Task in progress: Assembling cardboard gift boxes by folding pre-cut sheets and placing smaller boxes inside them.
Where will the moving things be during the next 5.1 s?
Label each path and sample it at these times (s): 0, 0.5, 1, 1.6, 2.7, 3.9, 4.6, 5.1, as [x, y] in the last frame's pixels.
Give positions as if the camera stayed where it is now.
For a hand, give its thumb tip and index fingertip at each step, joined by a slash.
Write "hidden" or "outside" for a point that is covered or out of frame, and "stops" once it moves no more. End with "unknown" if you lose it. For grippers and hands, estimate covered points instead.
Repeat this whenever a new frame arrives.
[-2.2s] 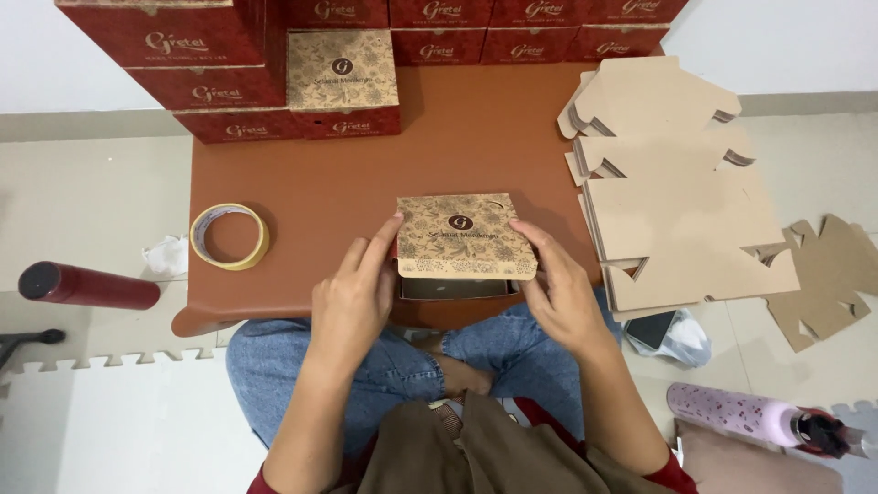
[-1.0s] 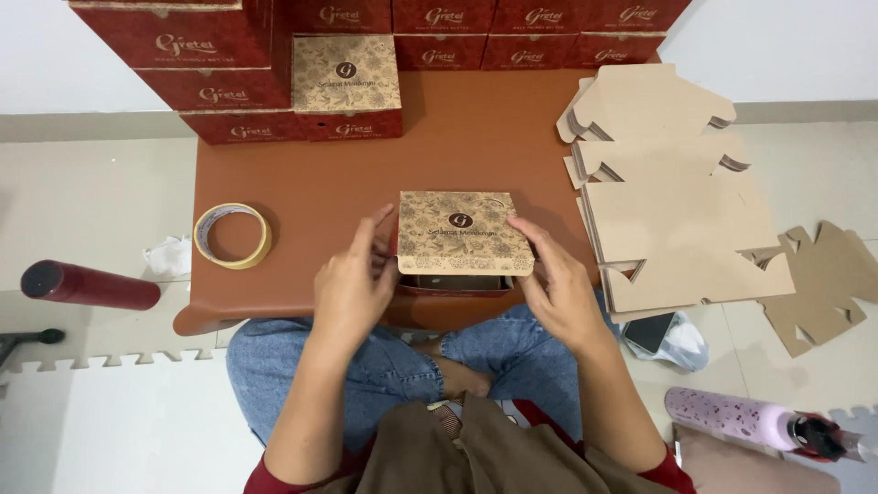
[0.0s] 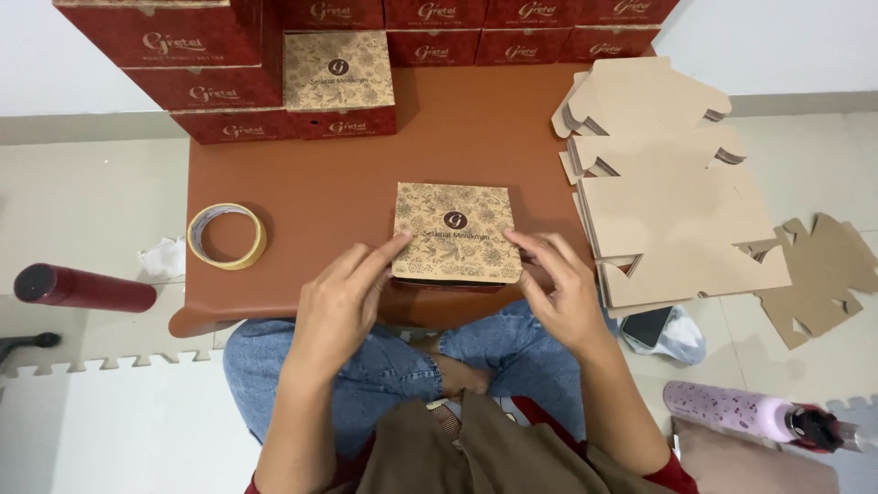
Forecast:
red gift box with floral kraft lid: [456, 233] [457, 234] [456, 233] [454, 234] [424, 180] [331, 39] stops
left hand: [389, 270]/[411, 237] [405, 285]/[409, 260] [402, 279]/[408, 280] [392, 288]/[403, 282] [359, 234]/[375, 235] [318, 116]/[299, 75] [452, 239]/[449, 202] [525, 260]/[508, 204]
right hand: [517, 269]/[506, 233] [520, 276]/[517, 252] [519, 279]/[511, 275] [516, 282]/[506, 278] [488, 234]/[483, 232] [413, 135]/[411, 76] [464, 233]/[459, 204] [561, 303]/[567, 259]

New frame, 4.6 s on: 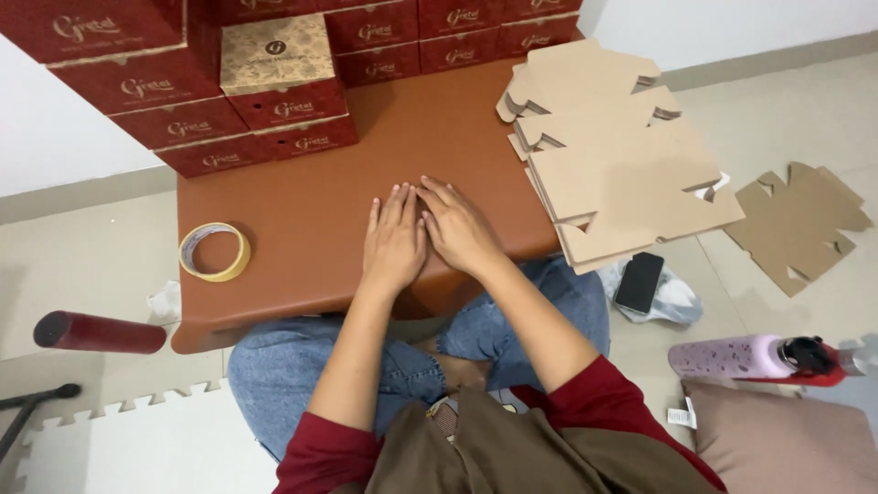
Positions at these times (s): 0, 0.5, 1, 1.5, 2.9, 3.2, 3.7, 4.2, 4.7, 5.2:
left hand: [419, 226]/[411, 192] [489, 235]/[466, 185] [566, 248]/[544, 168] [564, 249]/[540, 167] [567, 235]/[537, 166] [568, 236]/[538, 166] [564, 227]/[536, 165] stops
right hand: [427, 217]/[419, 192] [522, 264]/[521, 222] [582, 263]/[582, 223] [607, 247]/[620, 243] [583, 260]/[582, 219] [582, 260]/[579, 216] [562, 259]/[574, 219] [563, 255]/[573, 224] [572, 250]/[575, 224] [608, 238]/[612, 216]

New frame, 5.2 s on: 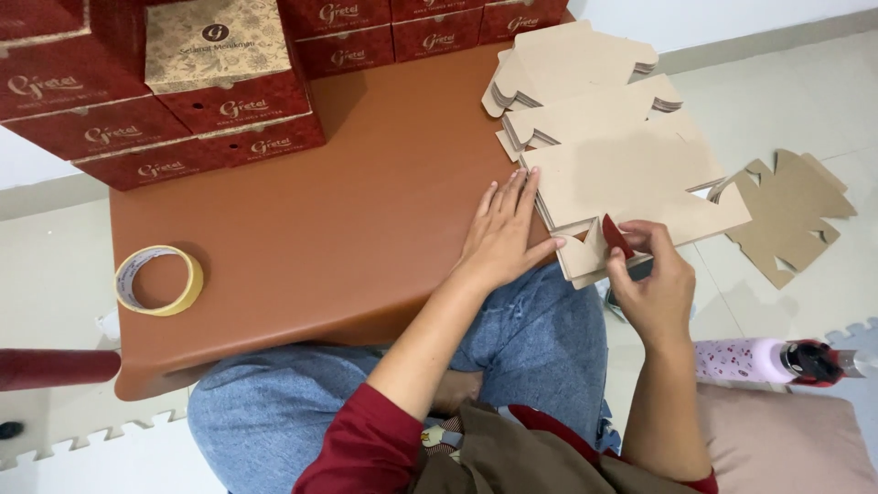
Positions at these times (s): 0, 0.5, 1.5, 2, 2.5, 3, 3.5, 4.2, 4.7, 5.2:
pre-cut red and kraft cardboard sheet: [612, 154] [620, 134] [414, 242] [418, 236] [422, 238] [415, 257] [411, 243] [406, 243] [381, 234] [376, 228]
left hand: [564, 246]/[535, 171] [565, 243]/[525, 162] [353, 352]/[362, 342] [360, 306]/[339, 261] [374, 329]/[353, 281] [330, 308]/[309, 296] [340, 287]/[307, 263] [335, 304]/[302, 256] [377, 238]/[332, 197] [373, 232]/[340, 197]
right hand: [618, 253]/[622, 229] [685, 225]/[684, 223] [429, 323]/[418, 314] [446, 299]/[447, 252] [435, 314]/[396, 271] [510, 262]/[544, 209] [415, 271]/[413, 220] [475, 262]/[477, 221] [399, 298]/[419, 273] [417, 239]/[433, 202]

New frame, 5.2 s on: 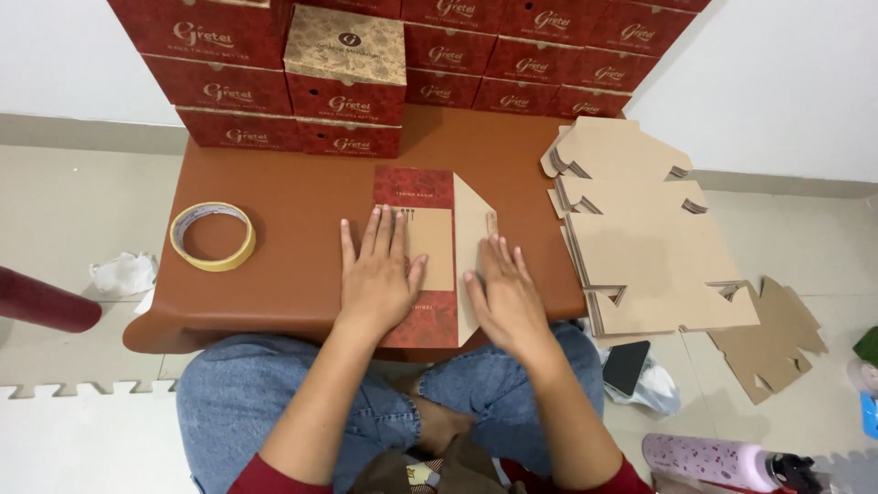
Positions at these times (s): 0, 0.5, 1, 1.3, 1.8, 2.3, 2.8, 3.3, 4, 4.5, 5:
pre-cut red and kraft cardboard sheet: [428, 255] [427, 254] [462, 263] [442, 267] [426, 263] [428, 265] [461, 242] [477, 209] [477, 265] [497, 254] [489, 247]
left hand: [425, 257]/[401, 220] [422, 258]/[405, 223] [428, 280]/[423, 255] [379, 298]/[376, 255] [389, 298]/[379, 261] [390, 296]/[382, 263] [434, 339]/[425, 312] [476, 300]/[491, 262] [405, 370]/[426, 352] [424, 350]/[437, 333] [422, 343]/[446, 332]
right hand: [467, 273]/[484, 244] [478, 292]/[486, 263] [550, 279]/[538, 271] [532, 264]/[571, 211] [447, 272]/[467, 228] [422, 308]/[451, 227] [553, 221]/[554, 206] [520, 231]/[520, 207] [550, 358]/[535, 341] [579, 342]/[601, 312] [552, 337]/[529, 318]

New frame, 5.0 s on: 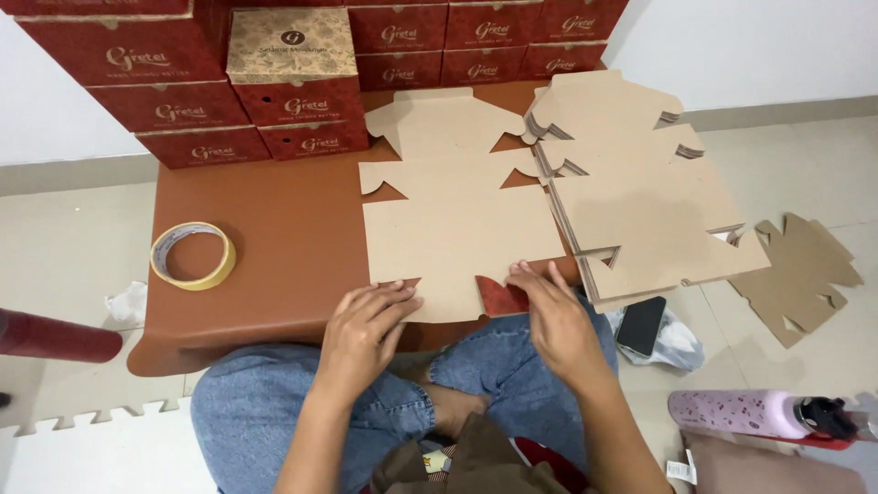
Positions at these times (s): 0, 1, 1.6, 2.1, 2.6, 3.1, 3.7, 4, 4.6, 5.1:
left hand: [400, 318]/[421, 304] [441, 296]/[441, 287] [441, 296]/[439, 289] [442, 292]/[417, 285] [442, 290]/[436, 255] [447, 227]/[445, 201] [450, 226]/[406, 198] [444, 224]/[399, 191] [426, 193]/[416, 169] [433, 175]/[425, 152]
right hand: [532, 295]/[506, 280] [520, 284]/[534, 263] [522, 279]/[501, 251] [508, 215]/[488, 185] [506, 216]/[488, 188] [497, 211]/[495, 178] [492, 190]/[480, 159] [492, 180]/[476, 151] [489, 181]/[473, 158] [477, 178]/[467, 147]

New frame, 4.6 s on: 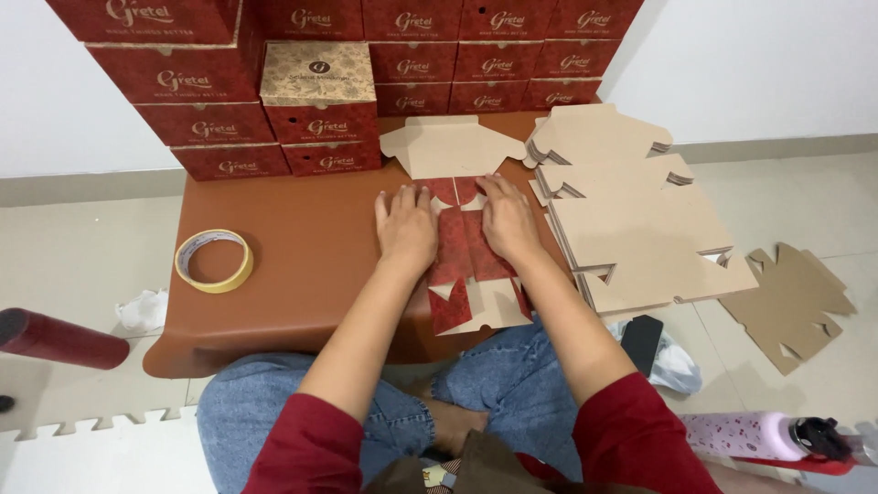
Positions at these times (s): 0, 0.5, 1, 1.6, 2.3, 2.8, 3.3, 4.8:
pre-cut red and kraft cardboard sheet: [461, 231] [463, 230] [464, 229] [468, 229] [468, 232] [480, 301] [388, 243] [384, 253]
left hand: [433, 212]/[424, 189] [440, 196]/[433, 175] [448, 173]/[435, 149] [448, 158]/[438, 135] [433, 158]/[427, 146] [370, 263]/[374, 255] [302, 286]/[297, 244] [460, 292]/[467, 289]
right hand: [492, 203]/[478, 181] [481, 200]/[472, 171] [448, 155]/[469, 148] [446, 127]/[466, 127] [481, 381]/[502, 324] [552, 354]/[565, 340] [532, 263]/[530, 228] [516, 256]/[491, 250]

